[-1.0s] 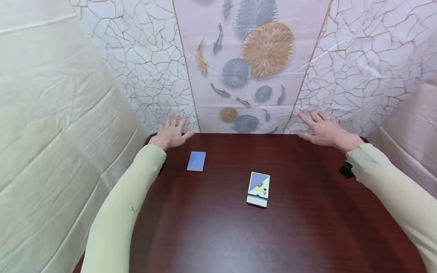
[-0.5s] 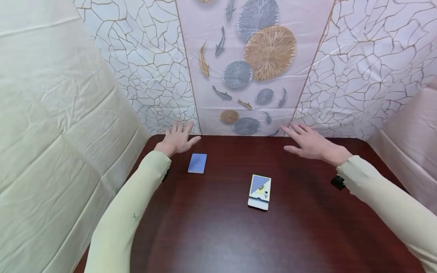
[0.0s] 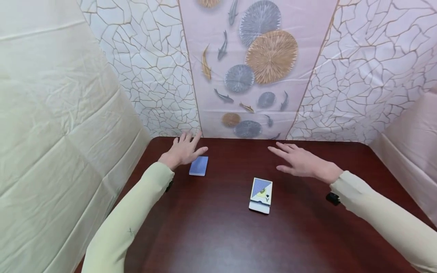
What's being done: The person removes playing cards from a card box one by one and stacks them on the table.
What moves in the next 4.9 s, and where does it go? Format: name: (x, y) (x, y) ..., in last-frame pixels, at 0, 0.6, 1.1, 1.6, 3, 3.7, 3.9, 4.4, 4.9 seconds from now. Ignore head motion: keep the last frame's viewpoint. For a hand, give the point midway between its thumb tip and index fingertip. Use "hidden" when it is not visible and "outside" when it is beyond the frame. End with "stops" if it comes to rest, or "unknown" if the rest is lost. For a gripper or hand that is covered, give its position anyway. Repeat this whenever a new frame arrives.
playing card box: (261, 193) (261, 193) (261, 193) (260, 195) (258, 192) (260, 178) (261, 174) (259, 168) (260, 162)
left hand: (209, 139) (225, 159) (242, 186) (254, 207) (255, 203) (254, 177) (255, 171) (251, 160) (250, 154)
right hand: (277, 158) (270, 182) (268, 192) (264, 196) (256, 193) (258, 178) (258, 175) (258, 168) (258, 162)

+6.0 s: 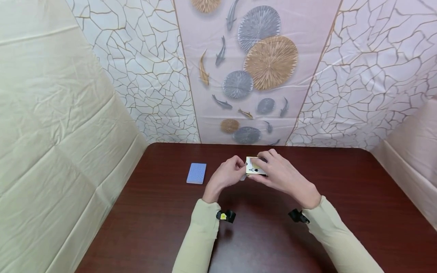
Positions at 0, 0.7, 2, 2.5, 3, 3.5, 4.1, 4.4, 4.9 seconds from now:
left hand: (250, 167) (251, 174) (248, 176) (249, 177) (249, 176) (250, 171) (251, 171) (250, 170) (250, 167)

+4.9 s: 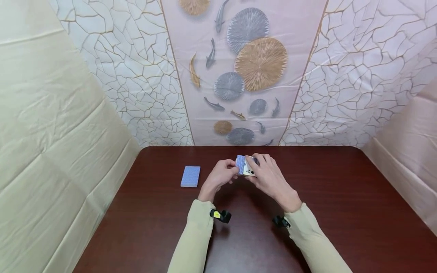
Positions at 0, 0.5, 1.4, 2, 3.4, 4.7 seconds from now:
blue-backed playing card: (240, 164) (239, 162) (232, 160) (226, 163) (199, 164) (192, 173)
left hand: (243, 168) (239, 164) (225, 156) (221, 155) (199, 155) (194, 161)

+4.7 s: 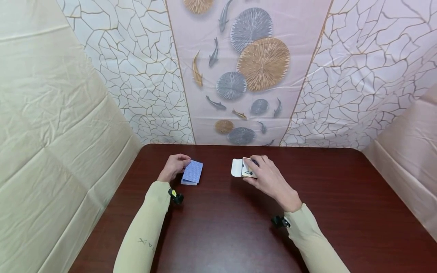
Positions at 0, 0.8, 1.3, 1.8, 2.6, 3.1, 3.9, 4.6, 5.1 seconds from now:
left hand: (195, 160) (192, 163) (192, 163) (192, 164) (191, 164) (188, 167) (192, 165) (219, 165) (235, 162)

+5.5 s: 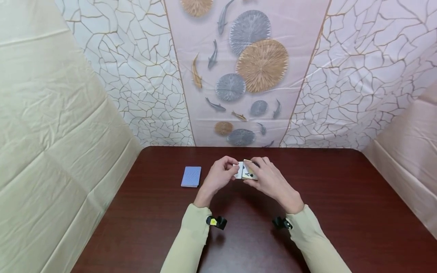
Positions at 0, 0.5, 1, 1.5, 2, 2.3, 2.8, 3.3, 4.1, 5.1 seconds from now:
left hand: (242, 165) (244, 169) (244, 171) (241, 175) (242, 174) (243, 173) (242, 170) (239, 168) (237, 167) (229, 163)

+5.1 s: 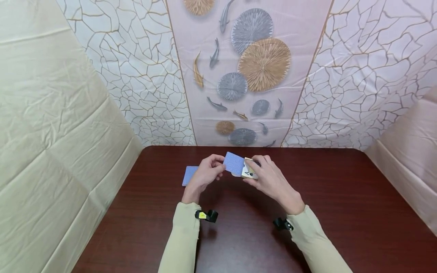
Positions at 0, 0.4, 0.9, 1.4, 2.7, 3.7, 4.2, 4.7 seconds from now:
blue-backed playing card: (234, 164) (232, 162) (230, 163) (228, 163) (205, 166) (196, 171) (194, 174) (193, 175)
left hand: (231, 163) (227, 160) (224, 159) (219, 157) (201, 156) (196, 159) (195, 162) (193, 163)

